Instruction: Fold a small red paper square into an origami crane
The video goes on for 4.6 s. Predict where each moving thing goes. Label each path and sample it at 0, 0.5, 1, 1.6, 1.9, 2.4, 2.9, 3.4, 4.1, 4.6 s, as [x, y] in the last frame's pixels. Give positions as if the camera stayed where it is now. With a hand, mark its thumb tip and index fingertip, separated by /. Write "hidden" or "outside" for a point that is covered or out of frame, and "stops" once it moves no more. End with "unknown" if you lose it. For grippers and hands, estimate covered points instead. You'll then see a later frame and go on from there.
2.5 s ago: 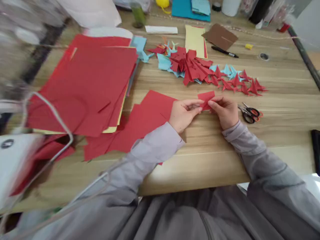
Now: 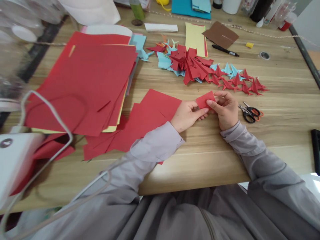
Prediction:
small folded red paper square: [205, 101] [207, 100] [207, 99] [208, 98] [210, 98] [206, 99] [205, 100] [212, 96] [211, 98] [206, 101]
left hand: [211, 110]/[207, 114] [211, 111]/[204, 115] [210, 107]/[206, 114] [205, 110]/[205, 113] [204, 111]/[206, 111] [210, 108]/[208, 113] stops
right hand: [206, 100]/[214, 95] [209, 98]/[214, 94] [211, 97]/[214, 93] [211, 98]/[214, 85] [212, 96]/[216, 84] [208, 100]/[211, 90] [204, 104]/[206, 98] [212, 97]/[214, 96] [210, 98]/[213, 98] [207, 102]/[209, 103]

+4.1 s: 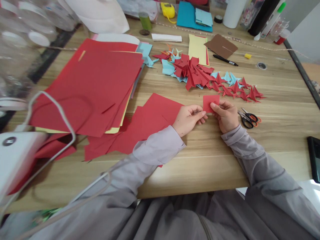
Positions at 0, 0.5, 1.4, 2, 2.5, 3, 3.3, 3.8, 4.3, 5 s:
small folded red paper square: [211, 103] [206, 107] [207, 104] [208, 105] [210, 107] [208, 103] [206, 104] [208, 110] [207, 104] [207, 108]
right hand: [210, 104]/[214, 103] [207, 107]/[210, 108] [210, 103]/[213, 110] [213, 101]/[216, 110] [214, 100]/[215, 111] [211, 102]/[213, 109] [212, 101]/[211, 110] [210, 102]/[214, 114] [209, 104]/[212, 110] [205, 108]/[206, 113]

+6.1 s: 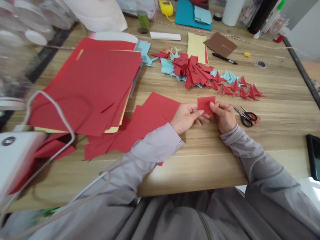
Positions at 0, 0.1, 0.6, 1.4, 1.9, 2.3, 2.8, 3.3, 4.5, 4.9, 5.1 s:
small folded red paper square: [206, 105] [207, 105] [203, 100] [206, 112] [203, 114] [203, 114] [204, 113] [202, 105] stops
left hand: [208, 111]/[206, 113] [208, 111]/[207, 113] [202, 104]/[199, 106] [204, 109]/[200, 112] [202, 103]/[196, 113] [196, 94]/[196, 112] [202, 101]/[198, 111] [200, 103]/[197, 101] [208, 98]/[206, 97] stops
right hand: [210, 103]/[214, 114] [210, 102]/[214, 113] [209, 103]/[207, 113] [207, 108]/[207, 110] [198, 118]/[203, 115] [198, 117]/[204, 116] [198, 116]/[204, 114] [204, 110]/[206, 96] [205, 103]/[206, 107] [201, 107]/[205, 108] [202, 107]/[206, 108]

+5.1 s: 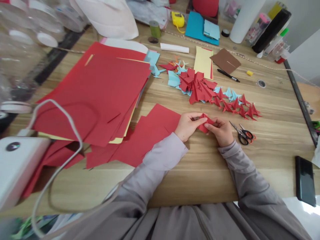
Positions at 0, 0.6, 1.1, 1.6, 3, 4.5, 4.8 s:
left hand: [209, 119]/[208, 116] [209, 117]/[207, 119] [209, 118]/[208, 119] [207, 113]/[206, 119] [210, 119]/[207, 120] [209, 120]/[207, 116] [207, 117]/[205, 115]

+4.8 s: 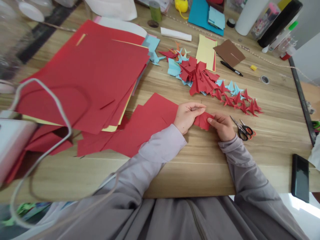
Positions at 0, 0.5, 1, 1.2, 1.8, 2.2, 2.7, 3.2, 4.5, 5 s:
small folded red paper square: [203, 120] [203, 117] [205, 119] [204, 119] [204, 119] [204, 119] [208, 115] [212, 111] [212, 117] [213, 121]
left hand: [208, 109]/[206, 107] [206, 106]/[204, 104] [210, 116]/[208, 108] [209, 115]/[207, 107] [208, 114]/[207, 106] [205, 109]/[207, 105] [204, 106]/[206, 101] [209, 111]/[206, 100] [213, 126]/[211, 104] [211, 130]/[215, 108]
right hand: [207, 119]/[205, 120] [208, 116]/[208, 121] [208, 117]/[209, 121] [208, 118]/[209, 121] [209, 117]/[210, 120] [208, 118]/[211, 121] [213, 112]/[213, 114] [217, 110]/[219, 112] [215, 110]/[214, 118] [212, 112]/[212, 118]

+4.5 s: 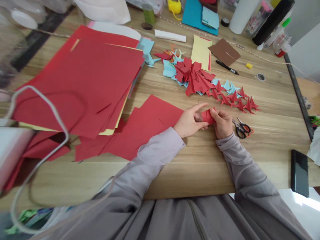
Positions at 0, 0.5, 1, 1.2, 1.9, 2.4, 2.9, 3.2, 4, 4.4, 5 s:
left hand: [210, 125]/[208, 104] [209, 129]/[211, 107] [210, 121]/[204, 101] [211, 122]/[206, 102] [206, 112]/[204, 109] [207, 114]/[205, 110] [204, 113]/[204, 110] [202, 109]/[204, 107] [208, 115]/[205, 111] [206, 113]/[204, 109] [209, 116]/[205, 111]
right hand: [211, 109]/[211, 117] [208, 111]/[209, 117] [213, 108]/[211, 114] [215, 108]/[212, 114] [207, 114]/[208, 110] [207, 115]/[209, 112] [209, 114]/[209, 111] [209, 114]/[210, 111] [208, 113]/[207, 113] [208, 113]/[208, 114] [208, 114]/[208, 118]

